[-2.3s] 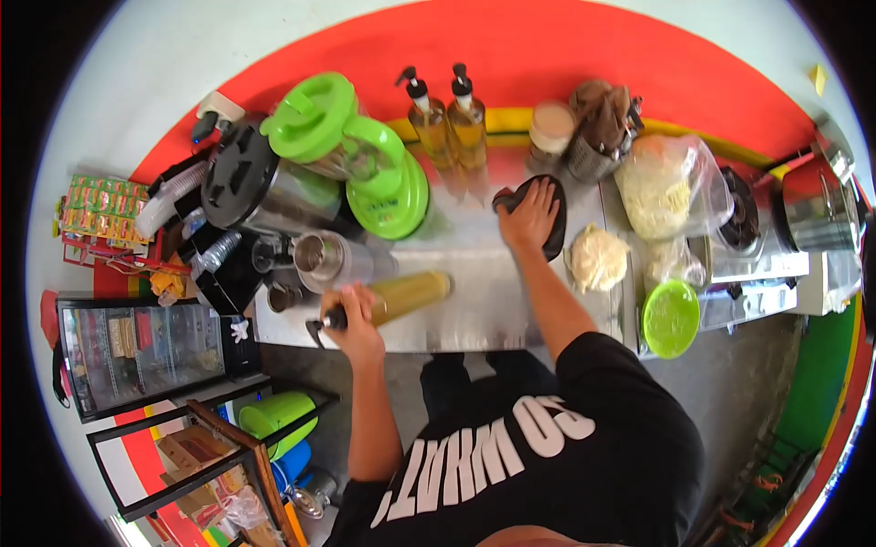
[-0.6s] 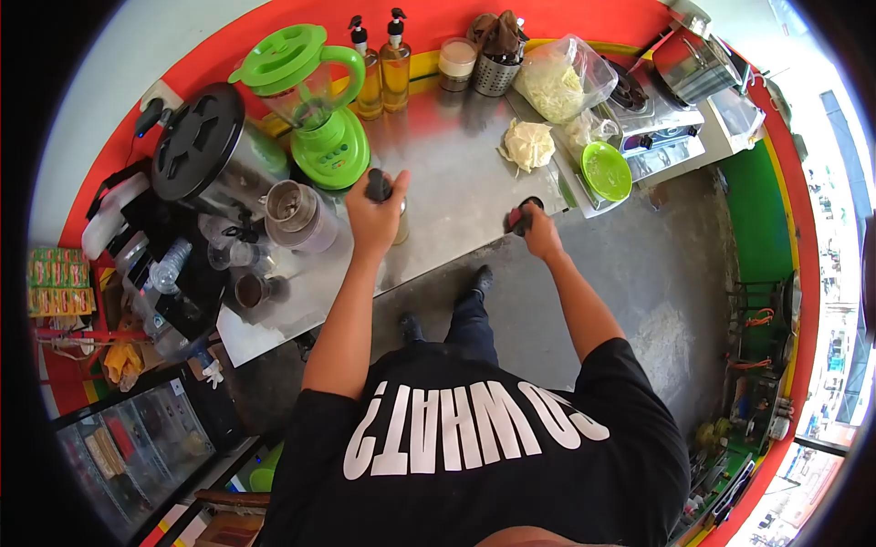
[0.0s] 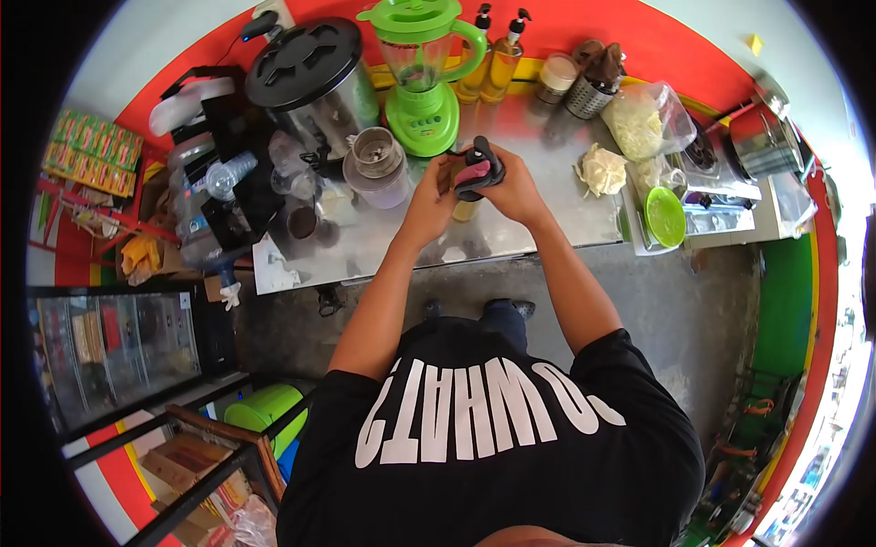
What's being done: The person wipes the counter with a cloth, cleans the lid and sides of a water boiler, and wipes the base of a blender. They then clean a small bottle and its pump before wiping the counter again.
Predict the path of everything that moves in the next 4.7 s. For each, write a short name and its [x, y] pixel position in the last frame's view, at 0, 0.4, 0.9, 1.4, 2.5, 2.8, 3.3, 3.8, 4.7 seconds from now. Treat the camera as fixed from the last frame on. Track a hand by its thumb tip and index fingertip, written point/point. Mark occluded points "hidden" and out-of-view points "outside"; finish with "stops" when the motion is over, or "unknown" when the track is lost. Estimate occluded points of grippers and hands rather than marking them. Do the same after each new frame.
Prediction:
dark grey and pink cloth: [478, 174] [478, 171] [471, 164] [481, 170] [489, 188] [476, 148] [479, 152] [470, 132] [467, 168]
pump bottle of yellow liquid: [467, 194] [466, 192] [465, 189] [470, 189] [465, 177] [458, 182] [459, 184] [462, 184] [464, 175]
left hand: [466, 189]/[460, 155] [463, 193]/[454, 162] [468, 193]/[448, 165] [465, 189]/[458, 159] [460, 163]/[457, 150] [464, 175]/[452, 152] [463, 172]/[456, 147] [465, 172]/[457, 154] [471, 165]/[468, 157]
right hand: [465, 187]/[464, 149] [459, 181]/[471, 158] [456, 177]/[463, 155] [462, 182]/[477, 152] [488, 198]/[489, 183] [465, 163]/[463, 136] [467, 153]/[459, 147] [462, 127]/[458, 123] [453, 177]/[470, 140]

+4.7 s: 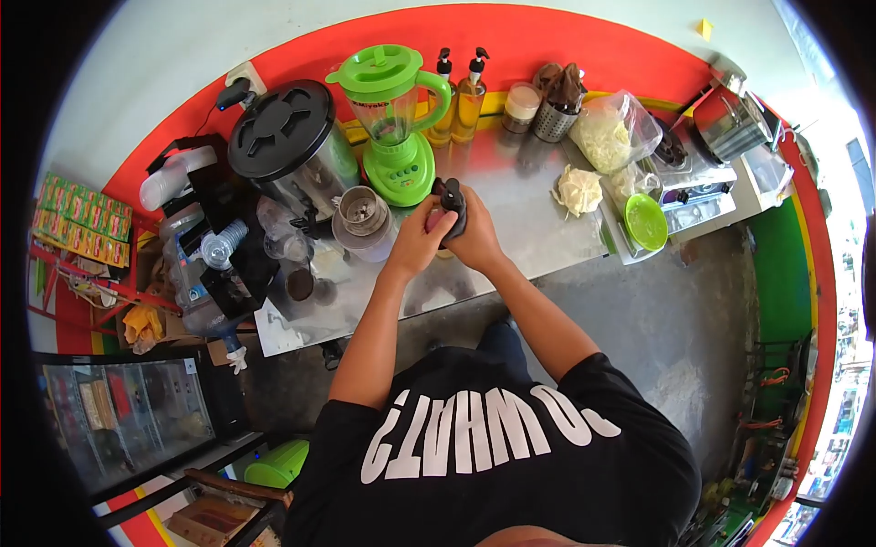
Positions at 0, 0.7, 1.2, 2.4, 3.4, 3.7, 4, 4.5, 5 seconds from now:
dark grey and pink cloth: [449, 216] [507, 180] [482, 131] [516, 167] [525, 162] [527, 161] [527, 161] [524, 163] [511, 183]
pump bottle of yellow liquid: [448, 223] [466, 180] [466, 172] [480, 158] [500, 93] [496, 91] [501, 85] [500, 93] [500, 93]
left hand: [453, 213]/[449, 204] [478, 155]/[468, 156] [482, 152]/[471, 150] [501, 143]/[484, 134] [513, 79]/[499, 67] [514, 80]/[496, 69] [522, 83]/[494, 66] [479, 86]/[457, 69] [495, 105]/[485, 100]
right hand: [438, 226]/[448, 189] [512, 175]/[523, 152] [473, 146]/[483, 115] [519, 190]/[508, 158] unknown

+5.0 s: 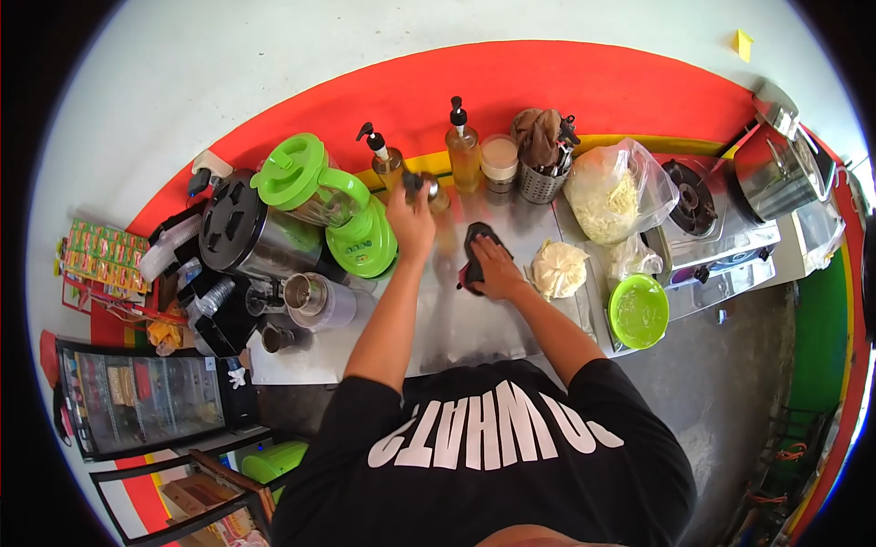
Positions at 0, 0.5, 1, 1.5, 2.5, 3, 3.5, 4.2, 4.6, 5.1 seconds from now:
dark grey and pink cloth: [479, 256] [440, 212] [443, 233] [442, 201] [439, 202] [436, 256] [423, 258] [429, 275] [478, 271] [445, 363]
pump bottle of yellow liquid: [426, 191] [397, 273] [398, 272] [398, 271] [399, 270] [398, 279] [390, 303] [390, 301] [396, 302] [374, 322]
left hand: [430, 185]/[420, 178] [390, 266]/[385, 257] [398, 256]/[390, 254] [403, 256]/[399, 262] [404, 259]/[400, 262] [397, 261]/[395, 265] [388, 290]/[387, 292] [394, 285]/[387, 290] [403, 294]/[393, 296] [375, 318]/[367, 319]
right hand: [472, 289]/[471, 245] [433, 240]/[434, 198] [438, 259]/[435, 218] [429, 228]/[438, 182] [421, 213]/[430, 178] [438, 281]/[418, 252] [421, 280]/[400, 257] [426, 298]/[412, 270] [477, 294]/[473, 247] [453, 376]/[435, 366]

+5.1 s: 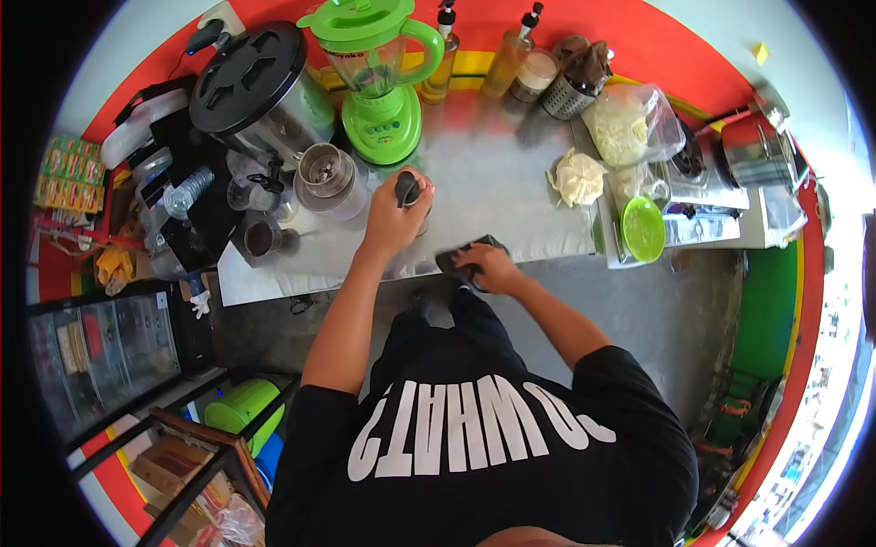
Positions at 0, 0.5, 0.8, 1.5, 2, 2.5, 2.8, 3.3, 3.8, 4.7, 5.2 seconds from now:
dark grey and pink cloth: [468, 260] [484, 206] [426, 264] [470, 226] [478, 185] [462, 193] [465, 189] [471, 194] [465, 182] [476, 215] [462, 189]
pump bottle of yellow liquid: [413, 202] [384, 224] [375, 237] [471, 207] [457, 215] [460, 215] [459, 212] [458, 211] [450, 209] [455, 197] [455, 183]
left hand: [430, 191]/[420, 192] [386, 200]/[381, 202] [371, 206]/[365, 208] [481, 200]/[475, 188] [458, 201]/[463, 182] [459, 212]/[456, 174] [458, 211]/[448, 183] [449, 198]/[449, 178] [442, 187]/[453, 176] [471, 188]/[466, 162] [471, 186]/[453, 169]
right hand: [477, 274]/[457, 264] [471, 226]/[492, 199] [442, 267]/[432, 249] [475, 226]/[501, 181] [453, 196]/[467, 180] [454, 220]/[453, 176] [443, 199]/[465, 176] [461, 207]/[452, 176] [441, 196]/[461, 168] [460, 226]/[469, 180] [429, 202]/[449, 163]

